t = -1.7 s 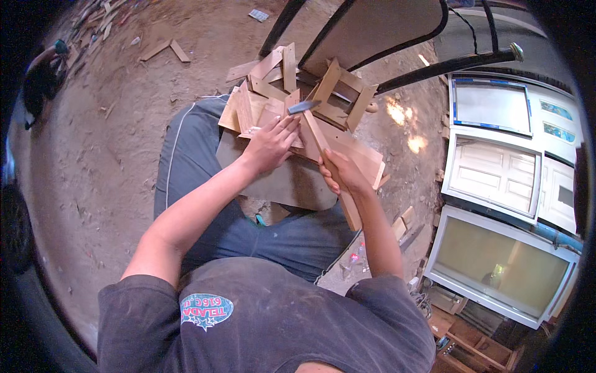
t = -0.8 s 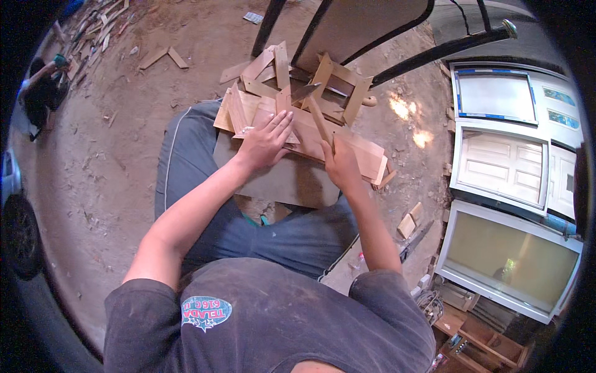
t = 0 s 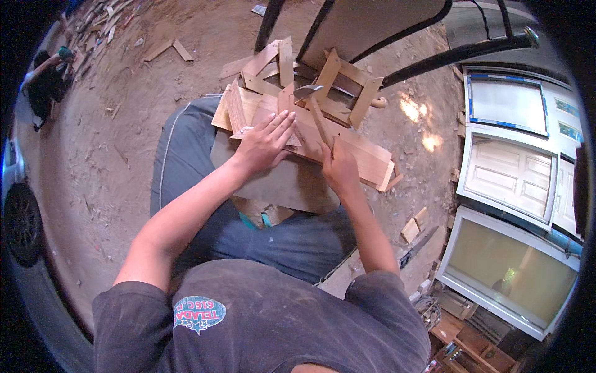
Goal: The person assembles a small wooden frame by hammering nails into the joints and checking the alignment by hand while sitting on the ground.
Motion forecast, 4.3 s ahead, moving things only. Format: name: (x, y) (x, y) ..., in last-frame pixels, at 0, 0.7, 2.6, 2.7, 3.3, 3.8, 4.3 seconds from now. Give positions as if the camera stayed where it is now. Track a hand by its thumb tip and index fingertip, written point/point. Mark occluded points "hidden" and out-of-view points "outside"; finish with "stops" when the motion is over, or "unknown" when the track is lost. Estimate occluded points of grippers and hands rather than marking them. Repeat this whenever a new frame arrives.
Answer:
wooden-handled hammer: (324, 129) (329, 128) (339, 201) (339, 201) (334, 148) (323, 133) (329, 138)
partly assembled small wooden frame: (262, 115) (261, 116) (252, 69) (257, 70) (267, 115) stops
left hand: (286, 151)/(294, 121) (286, 153)/(294, 122) (242, 71)/(242, 68) (250, 77)/(248, 70) (296, 150)/(299, 121) (294, 151)/(297, 125) (293, 151)/(296, 126)
right hand: (323, 145)/(331, 144) (325, 144)/(333, 145) (332, 211)/(334, 214) (332, 211)/(334, 214) (332, 163)/(339, 163) (325, 146)/(331, 145) (324, 150)/(332, 146)

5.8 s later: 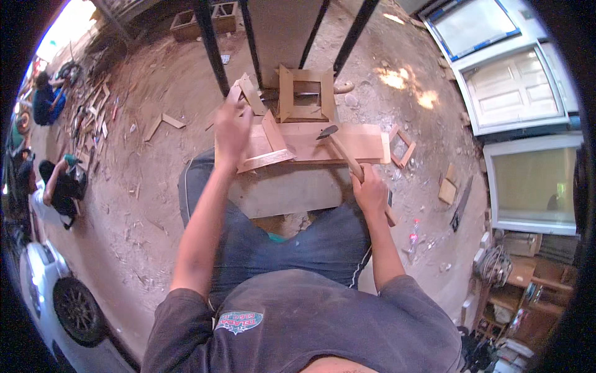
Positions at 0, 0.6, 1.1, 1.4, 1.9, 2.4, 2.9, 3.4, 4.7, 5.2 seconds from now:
wooden-handled hammer: (352, 165) (347, 167) (343, 165) (340, 144) (347, 147) stops
partly assembled small wooden frame: (260, 145) (260, 145) (260, 145) (260, 145) (255, 143) (260, 140) (267, 147) (269, 143) (269, 156) (269, 156)
mitred wooden slat: (251, 96) (246, 92) (211, 157) (217, 173) (221, 153) (230, 151) (239, 156) (229, 146) (268, 135) (265, 133)
left hand: (249, 112)/(242, 107) (248, 87)/(238, 92) (219, 161)/(213, 159) (225, 169)/(220, 169) (232, 156)/(231, 154) (242, 157)/(239, 148) (249, 159)/(248, 149) (232, 150)/(227, 145) (250, 146)/(246, 124) (247, 145)/(242, 124)
right hand: (352, 174)/(361, 168) (348, 177)/(359, 172) (344, 172)/(353, 165) (344, 153)/(350, 141) (295, 145)/(303, 148) (284, 147)/(292, 147) (291, 158)/(294, 161) (289, 157)/(293, 160) (295, 137)/(298, 127) (290, 137)/(295, 124)

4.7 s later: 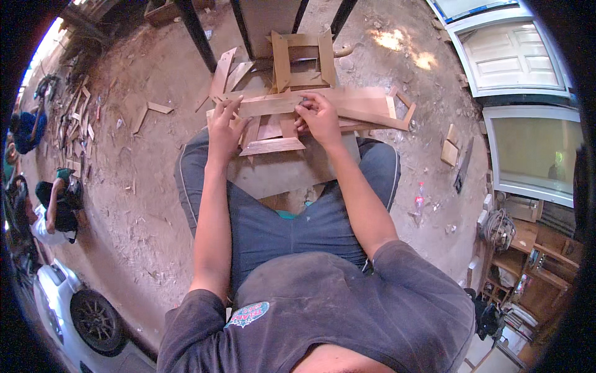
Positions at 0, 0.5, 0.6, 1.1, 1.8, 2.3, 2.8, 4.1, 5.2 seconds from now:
right hand: (297, 107)/(300, 95) (291, 107)/(295, 93) (291, 106)/(295, 92) (292, 105)/(296, 92) (296, 103)/(301, 91) (293, 106)/(297, 93) (290, 106)/(294, 94) (306, 98)/(305, 93) (286, 115)/(290, 94)

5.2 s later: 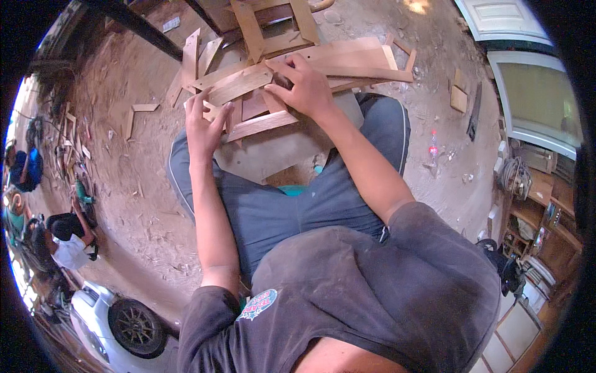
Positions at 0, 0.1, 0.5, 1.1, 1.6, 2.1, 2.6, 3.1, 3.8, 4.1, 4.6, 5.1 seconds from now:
wooden-handled hammer: (348, 72) (348, 72) (348, 72) (348, 72) (348, 72) (348, 72) (348, 72) (340, 64) (302, 52) (291, 50) (306, 54) (304, 65)
partly assembled small wooden frame: (254, 107) (254, 107) (253, 105) (252, 103) (251, 104) (245, 94) (243, 93) (238, 97) stops
mitred wooden slat: (239, 85) (239, 85) (237, 84) (238, 83) (241, 82) (239, 73) (236, 74) (224, 80) (227, 81) stops
left hand: (229, 102)/(210, 87) (227, 102)/(205, 95) (243, 109)/(223, 125) (229, 107)/(211, 121) (207, 98)/(207, 102) (215, 89)/(217, 96) (214, 91)/(210, 98) (276, 86)/(234, 69) (280, 87)/(238, 69) stops
right hand: (270, 87)/(269, 63) (270, 87)/(269, 64) (269, 85)/(266, 63) (268, 83)/(267, 60) (288, 96)/(301, 91) (285, 94)/(291, 103) (281, 89)/(301, 95) (353, 76)/(355, 52) (328, 68)/(330, 56) (317, 66)/(326, 58) (326, 68)/(334, 63) (323, 77)/(335, 72)

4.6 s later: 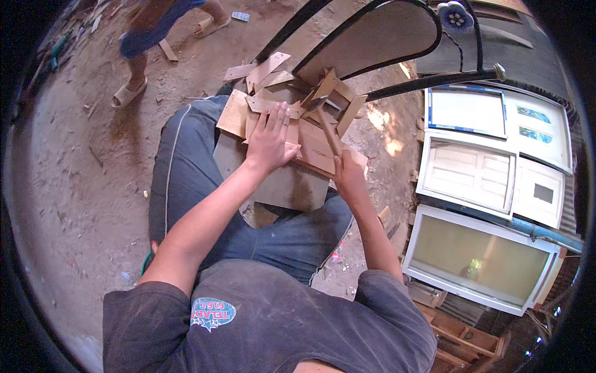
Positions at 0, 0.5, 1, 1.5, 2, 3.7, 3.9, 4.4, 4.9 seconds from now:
wooden-handled hammer: (332, 138) (327, 143) (338, 133) (321, 139) (321, 140) (334, 169) (337, 167) (342, 174) (342, 174)
partly assembled small wooden frame: (272, 128) (270, 129) (270, 129) (269, 128) (270, 127) (260, 113) stops
right hand: (336, 155)/(340, 155) (333, 159)/(338, 161) (331, 156)/(336, 158) (327, 160)/(331, 162) (326, 160)/(332, 163) (330, 175)/(340, 169) (333, 173)/(344, 167) (291, 147)/(289, 152) (283, 142)/(279, 143)

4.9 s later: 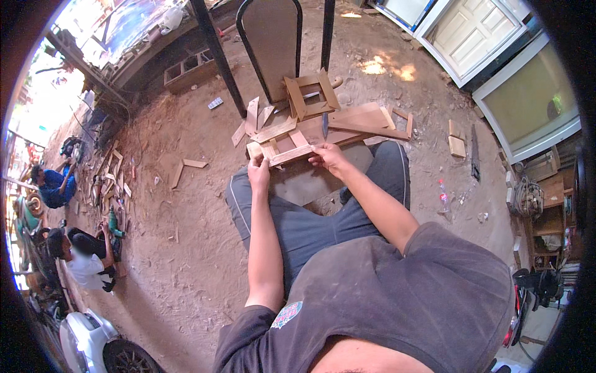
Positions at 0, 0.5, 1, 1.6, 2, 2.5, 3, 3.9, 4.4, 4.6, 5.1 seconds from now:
wooden-handled hammer: (363, 129) (363, 129) (363, 129) (354, 127) (354, 128) (359, 125) (330, 117) (329, 103) (332, 121) (334, 100) (330, 118)
mitred wooden slat: (275, 131) (266, 120) (282, 121) (278, 134) stops
left hand: (266, 155)/(263, 151) (267, 151)/(255, 144) (274, 160)/(279, 145) (279, 176)/(276, 158) (306, 150)/(279, 129) (312, 146)/(286, 127) (311, 147)/(287, 128) (314, 147)/(287, 126) stops
right hand: (311, 146)/(309, 149) (303, 136)/(300, 136) (320, 100)/(296, 118) (349, 123)/(351, 116) (375, 139)/(378, 126) (373, 141)/(375, 133) (348, 128)/(348, 122) (345, 116)/(347, 114) (346, 121)/(350, 119) (347, 118)/(351, 116) (345, 131)/(349, 127)

